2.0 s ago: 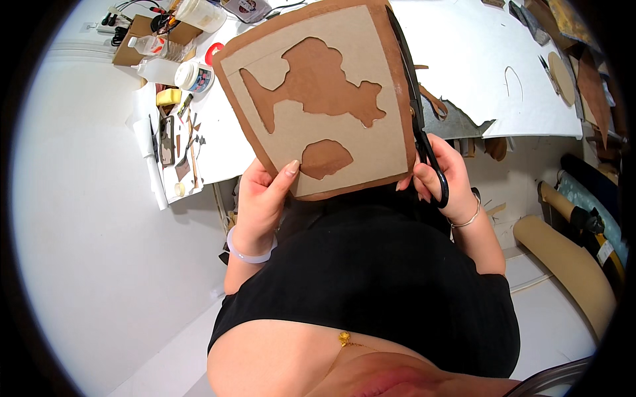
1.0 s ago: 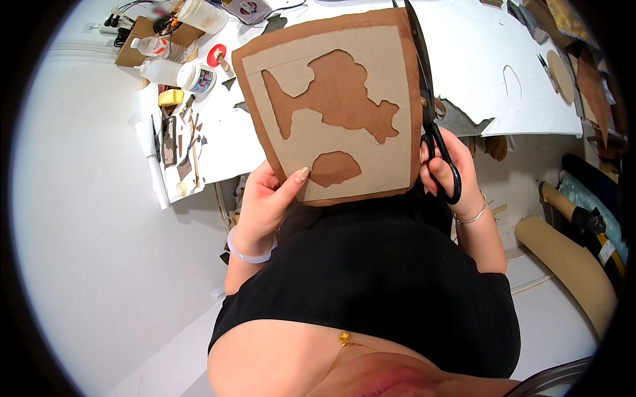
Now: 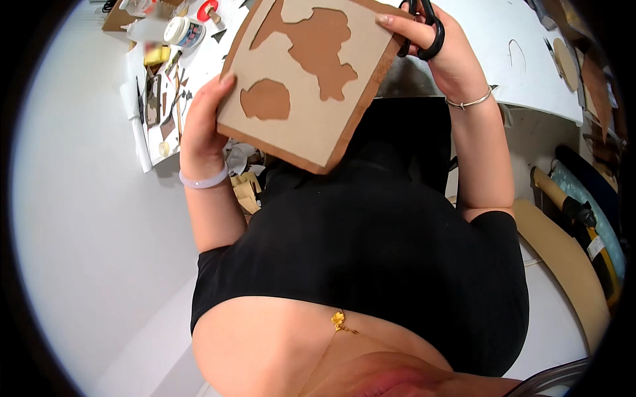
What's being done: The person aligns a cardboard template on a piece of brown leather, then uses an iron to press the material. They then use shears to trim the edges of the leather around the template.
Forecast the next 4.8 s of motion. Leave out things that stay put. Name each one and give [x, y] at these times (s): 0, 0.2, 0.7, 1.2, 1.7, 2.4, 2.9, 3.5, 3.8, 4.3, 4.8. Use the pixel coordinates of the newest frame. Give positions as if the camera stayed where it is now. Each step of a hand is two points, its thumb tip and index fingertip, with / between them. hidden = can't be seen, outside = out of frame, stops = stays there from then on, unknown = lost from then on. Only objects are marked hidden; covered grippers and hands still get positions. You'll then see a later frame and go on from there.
brown leather piece with cardboard template: [306, 67] [303, 54] [300, 23] outside [105, 8] [107, 17] [100, 20] [114, 6] [114, 6] [111, 4] outside
large black shears: [421, 20] [421, 18] [421, 1] [334, 3] [299, 41] [310, 42] [313, 38] [313, 30] [311, 30] [316, 27] [318, 16]
left hand: [224, 79]/[246, 69] [209, 76]/[242, 62] [276, 79]/[286, 74] [174, 19]/outside [140, 17]/outside [133, 24]/outside [130, 26]/outside [152, 25]/outside [151, 29]/outside [155, 28]/outside [185, 29]/outside
right hand: [387, 19]/[393, 21] [386, 8]/[391, 10] outside [335, 88]/[333, 61] [290, 139]/[313, 93] [290, 127]/[319, 93] [294, 116]/[322, 95] [293, 125]/[320, 92] [289, 122]/[319, 90] [293, 108]/[324, 94] [290, 118]/[322, 81]

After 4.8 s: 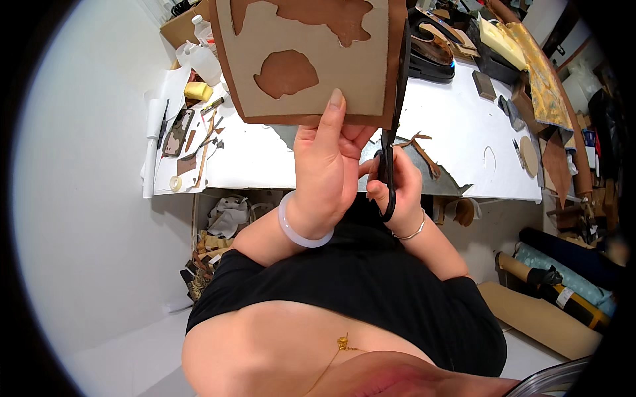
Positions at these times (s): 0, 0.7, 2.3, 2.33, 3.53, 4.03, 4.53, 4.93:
brown leather piece with cardboard template: [310, 34] [307, 29] [330, 34] [331, 34] [339, 40] [352, 45] [357, 48] [356, 47]
large black shears: [392, 127] [389, 118] [415, 106] [416, 106] [423, 100] [433, 95] [439, 93] [437, 90]
left hand: [328, 97]/[347, 86] [327, 94]/[348, 83] [347, 116]/[365, 100] [347, 117]/[365, 101] [356, 120]/[376, 109] [361, 126]/[376, 109] [367, 130]/[382, 112] [368, 131]/[385, 114]
right hand: [362, 190]/[375, 170] [358, 179]/[372, 171] [384, 173]/[388, 160] [384, 173]/[389, 160] [397, 160]/[398, 152] [403, 154]/[404, 145] [409, 146]/[407, 142] [405, 139]/[406, 142]

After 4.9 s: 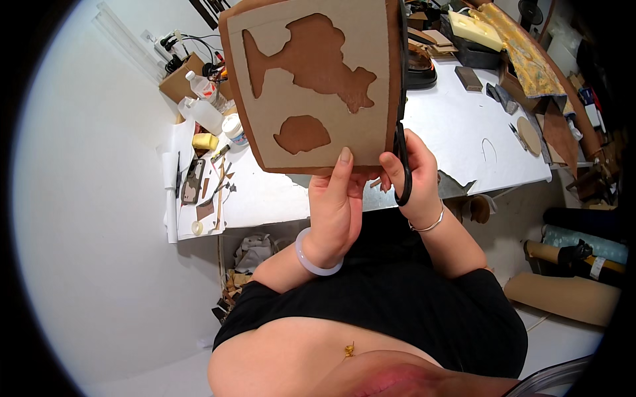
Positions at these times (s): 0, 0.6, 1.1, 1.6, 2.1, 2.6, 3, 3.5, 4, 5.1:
brown leather piece with cardboard template: [316, 85] [312, 86] [302, 109] [289, 137] [290, 138] [287, 139] [283, 139] [295, 147] [301, 149] [311, 154]
large black shears: [401, 101] [399, 101] [399, 136] [399, 169] [405, 166] [407, 166] [406, 166] [406, 166] stops
left hand: [343, 156]/[356, 137] [338, 155]/[352, 139] [295, 172]/[297, 153] [265, 193]/[264, 174] [254, 191]/[255, 174] [250, 190]/[249, 172] [245, 191]/[245, 172] [255, 198]/[255, 180] [260, 203]/[259, 185] [264, 211]/[267, 192]
right hand: [379, 155]/[386, 158] [385, 157]/[390, 160] [429, 186]/[408, 189] [426, 211]/[417, 214] [418, 214]/[426, 208] [418, 212]/[430, 207] [418, 214]/[433, 209] [426, 219]/[431, 211] [424, 218]/[430, 212] [428, 224]/[428, 214]

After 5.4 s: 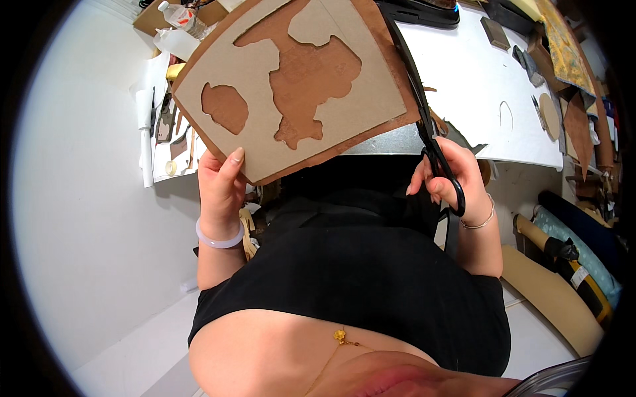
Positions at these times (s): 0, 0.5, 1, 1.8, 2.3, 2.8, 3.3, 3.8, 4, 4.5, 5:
brown leather piece with cardboard template: [292, 84] [294, 85] [319, 94] [319, 94] [327, 102] [326, 101] [326, 103] [327, 104] [326, 102] [351, 116] [541, 104]
large black shears: [423, 113] [420, 109] [430, 109] [428, 106] [432, 104] [432, 104] [433, 104] [434, 105] [432, 103] [471, 77] [583, 174]
bunch of brown leather trimmings: [435, 117] [435, 117] hidden hidden hidden hidden hidden hidden hidden hidden [422, 104]
right hand: [427, 188]/[432, 177] [418, 176]/[431, 175] [437, 188]/[433, 168] [420, 166]/[431, 166] [437, 178]/[431, 161] [424, 166]/[435, 166] [434, 176]/[436, 166] [427, 166]/[437, 165] [423, 159]/[436, 163] [431, 130]/[443, 118] [567, 159]/[566, 153]

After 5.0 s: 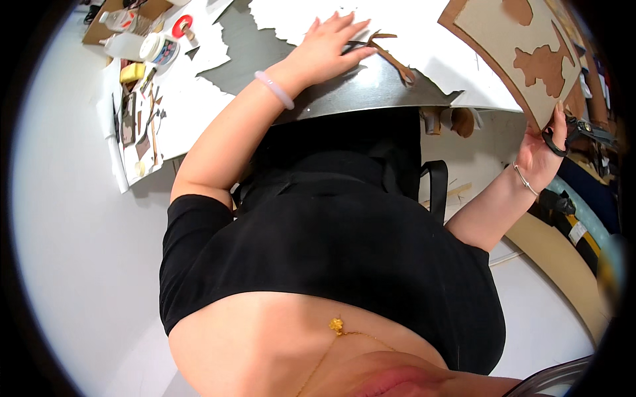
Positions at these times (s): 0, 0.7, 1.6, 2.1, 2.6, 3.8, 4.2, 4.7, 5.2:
brown leather piece with cardboard template: [525, 48] [502, 45] [310, 59] [235, 61] [244, 75] [200, 46] [140, 71] [111, 116] [107, 129]
large black shears: [580, 128] [566, 107] [408, 7] [396, 13] [347, 87] [367, 61] [399, 13] [391, 21] [353, 18]
bunch of brown leather trimmings: [383, 54] [300, 92] [157, 132] [157, 132] [157, 132] [157, 132] [157, 132] hidden hidden
left hand: [368, 53]/[368, 22] [289, 94]/[298, 73] [222, 95]/[235, 82] [209, 99]/[217, 88] [236, 114]/[246, 104] [187, 85]/[207, 60] [163, 110]/[165, 98] [141, 128]/[141, 120] [130, 142]/[131, 134]
right hand: [560, 109]/[558, 102] [544, 95]/[542, 92] [381, 47]/[390, 45] [403, 49]/[403, 63] [360, 138]/[366, 135] [379, 113]/[392, 110] [410, 47]/[434, 42] [422, 53]/[424, 36] [194, 38]/[190, 27]

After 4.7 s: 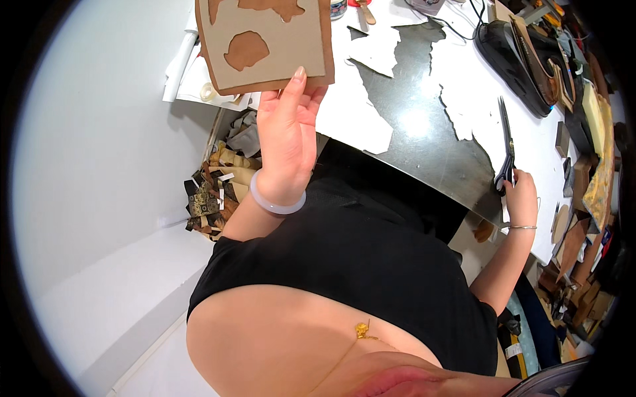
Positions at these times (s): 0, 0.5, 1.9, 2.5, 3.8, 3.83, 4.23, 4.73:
brown leather piece with cardboard template: [265, 22] [238, 29] [248, 25] [246, 26] [241, 18] [241, 18] [256, 18] [255, 25]
wooden glue brush: [367, 13] hidden [369, 66] [372, 67] [379, 0] outside [374, 6] [370, 2]
left hand: [297, 73]/[295, 60] [262, 71]/[263, 61] [278, 54]/[287, 46] [281, 54]/[291, 46] [270, 56]/[272, 48] [270, 56]/[272, 48] [289, 57]/[290, 51] [282, 70]/[281, 67]
right hand: [509, 182]/[517, 171] [368, 20]/[371, 7] [395, 100]/[396, 77] [399, 102]/[399, 79] [388, 5]/[387, 5] [386, 5]/[386, 5] [379, 11]/[383, 9] [375, 6]/[376, 2]

